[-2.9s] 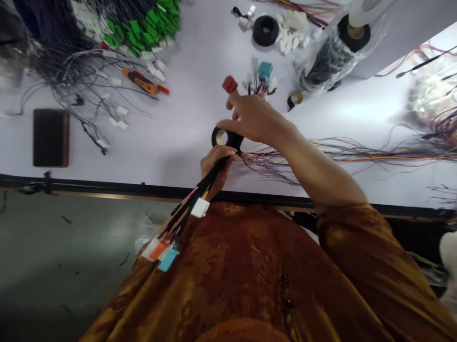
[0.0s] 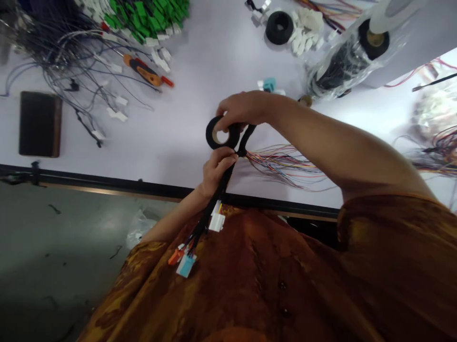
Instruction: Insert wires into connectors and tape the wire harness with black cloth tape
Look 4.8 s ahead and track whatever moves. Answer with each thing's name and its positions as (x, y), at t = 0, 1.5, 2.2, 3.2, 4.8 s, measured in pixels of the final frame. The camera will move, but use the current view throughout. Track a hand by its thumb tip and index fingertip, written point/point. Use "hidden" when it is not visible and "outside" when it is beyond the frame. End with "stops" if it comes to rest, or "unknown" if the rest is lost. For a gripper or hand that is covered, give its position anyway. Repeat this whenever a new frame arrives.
black-taped wire harness with connectors: (239, 154) (233, 151) (231, 155) (238, 171) (240, 178)
large black cloth tape roll: (222, 134) (250, 131) (224, 141) (224, 169) (261, 176)
left hand: (236, 165)/(238, 159) (228, 149)/(220, 150) (220, 143)/(217, 154) (235, 183)/(237, 175) (238, 169)/(248, 161)
right hand: (220, 130)/(223, 130) (251, 132)/(251, 121) (237, 148)/(229, 144) (233, 163)/(236, 155) (254, 167)/(247, 167)

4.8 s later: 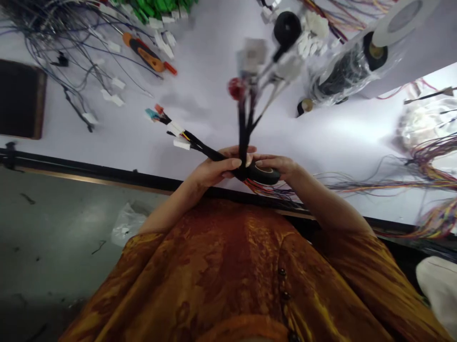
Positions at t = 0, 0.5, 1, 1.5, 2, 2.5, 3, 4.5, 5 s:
black-taped wire harness with connectors: (243, 174) (235, 157) (244, 162) (240, 157) (244, 160) (248, 162) (243, 156) (238, 154) (255, 155)
large black cloth tape roll: (261, 173) (233, 173) (244, 141) (240, 177) (243, 138) (255, 153) (256, 156) (269, 131) (269, 131)
small black tape roll: hidden (347, 101) (347, 101) (347, 101) (347, 101) (347, 101) (347, 101) (350, 118) (266, 177)
left hand: (242, 164)/(251, 157) (233, 143)/(227, 148) (243, 160)/(236, 158) (238, 147)/(228, 151) (245, 154)/(235, 156) (254, 166)/(245, 160) (248, 160)/(243, 153) (238, 168)/(238, 155) (255, 160)/(250, 161)
right hand: (256, 164)/(248, 164) (236, 182)/(233, 171) (236, 163)/(245, 132) (235, 193)/(241, 161) (241, 157)/(256, 126) (248, 162)/(241, 145) (254, 164)/(252, 160) (340, 123)/(335, 127) (260, 181)/(251, 183)

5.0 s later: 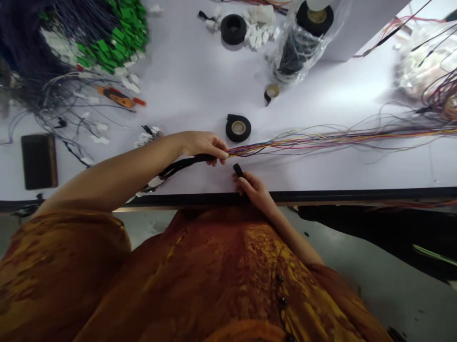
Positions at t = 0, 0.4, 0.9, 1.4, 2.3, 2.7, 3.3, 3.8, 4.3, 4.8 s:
black-taped wire harness with connectors: (227, 154) (229, 156) (227, 156) (222, 162) (221, 155) (225, 161) (224, 156) (227, 157) (239, 161) (241, 160)
small black tape roll: (239, 172) (232, 168) (231, 176) (229, 183) (208, 143) (219, 148) (220, 143) (241, 171) (243, 152) (272, 151)
left hand: (227, 158)/(226, 161) (229, 162)/(231, 165) (230, 167)/(229, 169) (223, 172)/(228, 173) (220, 166)/(220, 170) (224, 167)/(224, 174) (223, 164)/(223, 168) (227, 162)/(227, 160) (239, 173)/(238, 176) (240, 168)/(246, 163)
right hand: (237, 178)/(234, 181) (237, 173)/(232, 179) (237, 184)/(233, 189) (237, 190)/(234, 197) (238, 160)/(234, 152) (221, 159)/(220, 153) (240, 164)/(241, 165) (241, 175)/(242, 176) (252, 170)/(254, 155) (281, 167)/(273, 149)

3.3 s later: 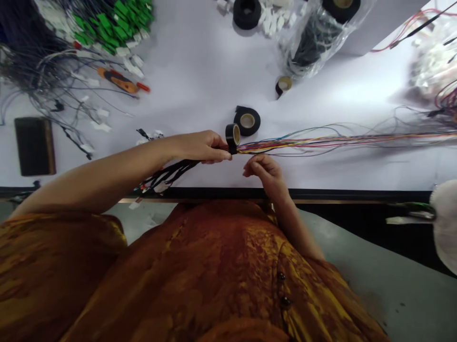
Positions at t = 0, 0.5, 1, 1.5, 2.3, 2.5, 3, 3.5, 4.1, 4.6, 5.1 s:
black-taped wire harness with connectors: (232, 150) (234, 151) (248, 155) (249, 155) (263, 158) (263, 159) (277, 152) (269, 157) (263, 158) (278, 158) (272, 152)
small black tape roll: (233, 136) (248, 167) (246, 147) (261, 149) (291, 153) (274, 147) (277, 160) (281, 145) (293, 161) (284, 163) (280, 170)
left hand: (231, 158)/(230, 163) (234, 156)/(233, 154) (248, 168)/(245, 171) (247, 163)/(253, 158) (261, 165)/(265, 153) (263, 162)/(267, 160) (290, 160)/(276, 171) (281, 162)/(280, 165) (280, 159)/(273, 158) (304, 159)/(289, 170) (290, 159)/(285, 162)
right hand: (249, 159)/(249, 160) (249, 170)/(249, 171) (260, 166)/(262, 150) (294, 163)/(284, 145) (313, 162)/(298, 160) (301, 161)/(293, 160) (282, 165)/(278, 161) (324, 160)/(310, 161) (303, 166)/(291, 167) (302, 163)/(299, 136) (288, 165)/(282, 165)

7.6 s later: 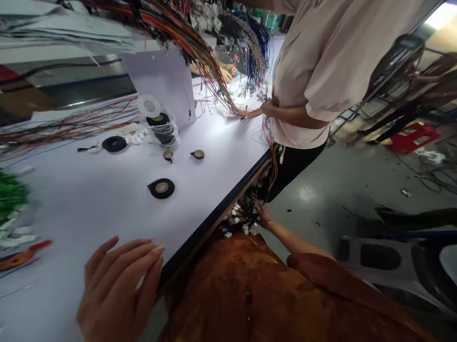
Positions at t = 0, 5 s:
right hand: (254, 216)/(253, 209) outside

